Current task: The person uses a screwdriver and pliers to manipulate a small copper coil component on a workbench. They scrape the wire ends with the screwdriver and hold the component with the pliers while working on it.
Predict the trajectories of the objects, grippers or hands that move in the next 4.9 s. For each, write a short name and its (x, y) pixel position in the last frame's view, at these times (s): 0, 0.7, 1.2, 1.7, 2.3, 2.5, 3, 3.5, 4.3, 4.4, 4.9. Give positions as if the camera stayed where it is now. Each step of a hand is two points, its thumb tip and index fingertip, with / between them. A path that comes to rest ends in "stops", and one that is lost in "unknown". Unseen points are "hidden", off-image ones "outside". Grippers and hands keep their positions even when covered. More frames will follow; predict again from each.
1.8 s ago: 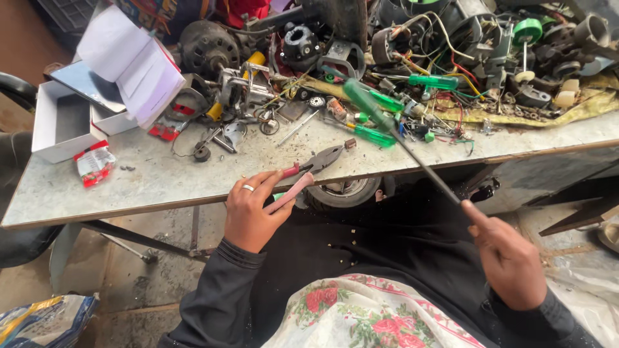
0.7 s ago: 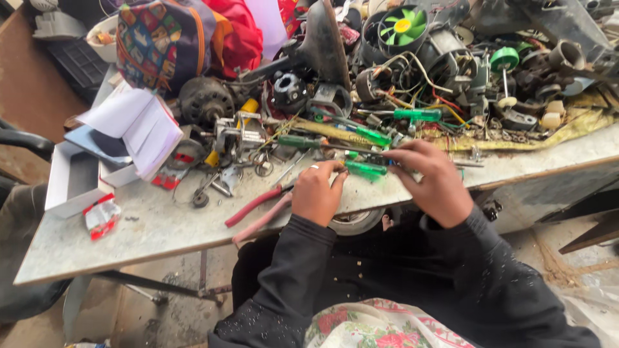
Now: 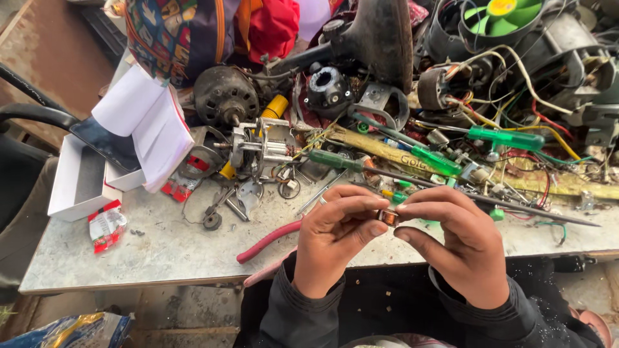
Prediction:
small green screwdriver with yellow collar: (399, 199) (399, 199) (399, 199) (399, 199) (399, 199) (397, 201) (418, 205) (424, 237) (382, 250) (380, 251) (377, 254)
small copper coil component: (388, 217) (387, 225) (385, 224) (386, 225) (318, 202) (321, 202) (325, 201) (317, 204) (313, 206) (311, 208) (309, 212)
left hand: (383, 227)/(384, 202) (385, 235)/(385, 210) (379, 233)/(379, 209) (376, 236)/(377, 225) (319, 214)/(311, 189) (320, 214)/(312, 185) (318, 215)/(318, 184) (313, 215)/(310, 183) (322, 220)/(300, 189) (323, 220)/(299, 194) (322, 221)/(300, 203)
right hand: (403, 237)/(405, 209) (398, 236)/(404, 216) (396, 240)/(403, 217) (391, 245)/(399, 224) (426, 208)/(426, 195) (403, 217)/(400, 194) (415, 210)/(415, 193) (412, 255)/(402, 224) (389, 268)/(369, 228) (387, 269)/(366, 230) (389, 268)/(363, 230)

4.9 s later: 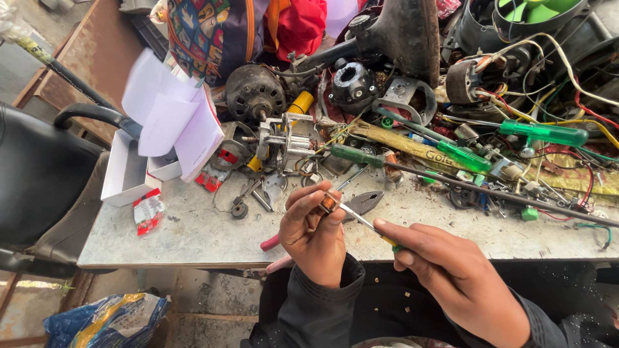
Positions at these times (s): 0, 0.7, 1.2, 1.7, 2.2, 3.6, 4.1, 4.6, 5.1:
small green screwdriver with yellow collar: (397, 247) (448, 207) (503, 203) (458, 177) (445, 159) (443, 163) (428, 184) (419, 206) (430, 194)
small copper coil component: (328, 203) (342, 193) (396, 198) (407, 217) (406, 215) (407, 217) (404, 217) stops
left hand: (341, 213)/(319, 195) (341, 202)/(337, 180) (399, 208)/(393, 185) (406, 220)/(410, 210) (404, 222)/(409, 207) (406, 223)/(405, 210) (404, 225)/(407, 207) stops
right hand: (407, 261)/(380, 222) (446, 218)/(432, 180) (499, 199)/(493, 169) (442, 203)/(432, 192) (431, 188)/(442, 156) (430, 194)/(442, 163) (423, 216)/(423, 192) (419, 230)/(414, 211) (423, 221)/(417, 206)

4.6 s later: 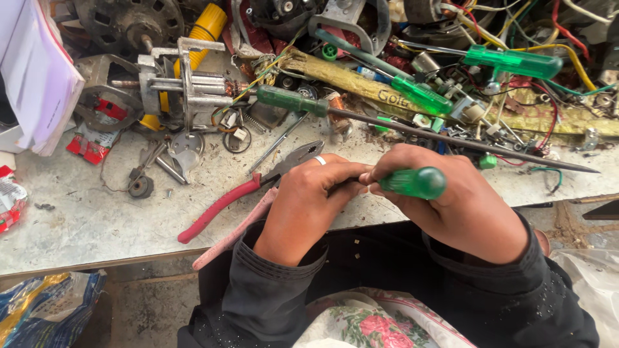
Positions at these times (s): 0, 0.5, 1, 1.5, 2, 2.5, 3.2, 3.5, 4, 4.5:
long dark-green-handled screwdriver: (411, 131) (411, 131) (411, 131) (409, 133) outside (494, 152) (452, 148) (424, 132) stops
small green screwdriver with yellow collar: (401, 183) (406, 158) (391, 162) (376, 151) (379, 153) (380, 156) (357, 141) (331, 140) (255, 162) (268, 169)
small copper coil component: (364, 180) (363, 181) hidden hidden hidden hidden hidden hidden (373, 161) (358, 183)
left hand: (362, 188)/(367, 170) (363, 193)/(367, 168) (401, 182)/(399, 142) (383, 180)/(386, 140) (381, 181)/(381, 141) (388, 180)/(389, 141) (375, 162)/(372, 126) (355, 159)/(350, 129) (289, 160)/(287, 144) (266, 180)/(261, 158)
right hand: (384, 195)/(379, 172) (389, 183)/(383, 164) (387, 191)/(382, 162) (422, 135)/(423, 116) outside outside/(600, 214) (472, 171)/(468, 139) (432, 144)/(425, 123) (366, 178)/(365, 150) (352, 204)/(353, 182)

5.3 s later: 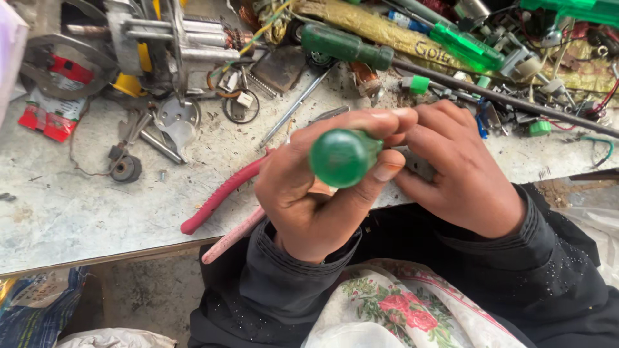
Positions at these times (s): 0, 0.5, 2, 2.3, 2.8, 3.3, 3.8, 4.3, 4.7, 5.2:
long dark-green-handled screwdriver: (464, 86) (464, 86) (464, 86) (464, 86) (464, 86) (464, 86) (464, 86) (501, 65) outside outside
small green screwdriver with yellow collar: (350, 157) (363, 128) (396, 133) (398, 132) (398, 109) (399, 95) (392, 86) (399, 89) (403, 89) (411, 97)
left hand: (392, 160)/(377, 128) (391, 153)/(382, 126) (417, 154)/(396, 116) (418, 155)/(399, 106) (420, 133)/(401, 83) (421, 124)/(400, 75) (420, 115)/(393, 67) (428, 121)/(401, 75) (429, 120)/(406, 72) (436, 128)/(412, 80)
right hand: (391, 172)/(389, 138) (393, 176)/(398, 141) (393, 168)/(392, 133) (394, 169)/(391, 134) (391, 172)/(394, 145) (392, 166)/(393, 129) (437, 146)/(445, 110) (531, 84)/(534, 66) outside outside

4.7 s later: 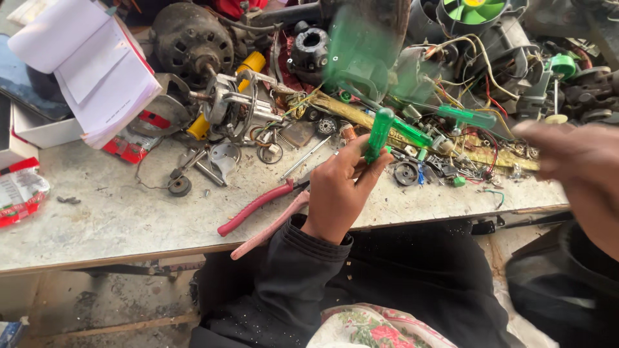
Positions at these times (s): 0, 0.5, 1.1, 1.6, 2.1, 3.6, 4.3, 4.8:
long dark-green-handled screwdriver: (455, 106) (469, 97) (484, 110) (437, 127) (403, 141) stops
small green screwdriver with yellow collar: (376, 143) (380, 147) (378, 148) (375, 142) (355, 142) (342, 161) (344, 160) (346, 155)
left hand: (390, 158)/(377, 136) (394, 163)/(380, 140) (392, 162)/(377, 140) (390, 156)/(374, 138) (381, 153)/(358, 141) (368, 169)/(358, 158) (369, 166)/(356, 154) (370, 157)/(360, 151)
right hand: (554, 177)/(551, 160) (509, 179)/(495, 157) (517, 195)/(490, 166) (477, 170)/(454, 139) (386, 196)/(390, 171) (368, 199)/(371, 182) stops

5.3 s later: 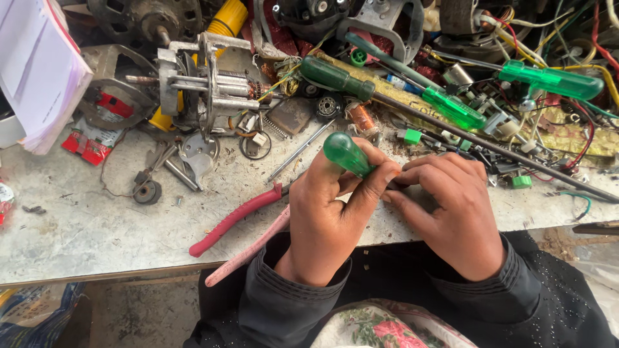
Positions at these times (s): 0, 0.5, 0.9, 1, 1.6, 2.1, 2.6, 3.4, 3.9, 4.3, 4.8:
long dark-green-handled screwdriver: (450, 129) (450, 129) (450, 129) (450, 129) (476, 128) outside (542, 118) (445, 128) (437, 122) stops
small green screwdriver with yellow collar: (356, 162) (352, 157) (361, 155) (361, 154) (369, 158) (378, 157) (382, 158) (364, 158) (350, 157) (347, 157) (353, 159)
left hand: (392, 167)/(377, 156) (389, 161)/(371, 153) (393, 161)/(377, 151) (394, 162)/(377, 152) (403, 170)/(381, 157) (408, 174)/(391, 144) (410, 177)/(391, 142) (395, 168)/(381, 150) (380, 162)/(373, 153) (376, 159)/(368, 152) (388, 164)/(377, 155)
right hand: (389, 197)/(402, 183) (384, 201)/(402, 180) (399, 202)/(412, 169) (420, 189)/(431, 157) (514, 146)/(509, 140) outside outside (471, 159)/(470, 131) (393, 194)/(396, 169) (407, 198)/(400, 177) (406, 198)/(400, 173)

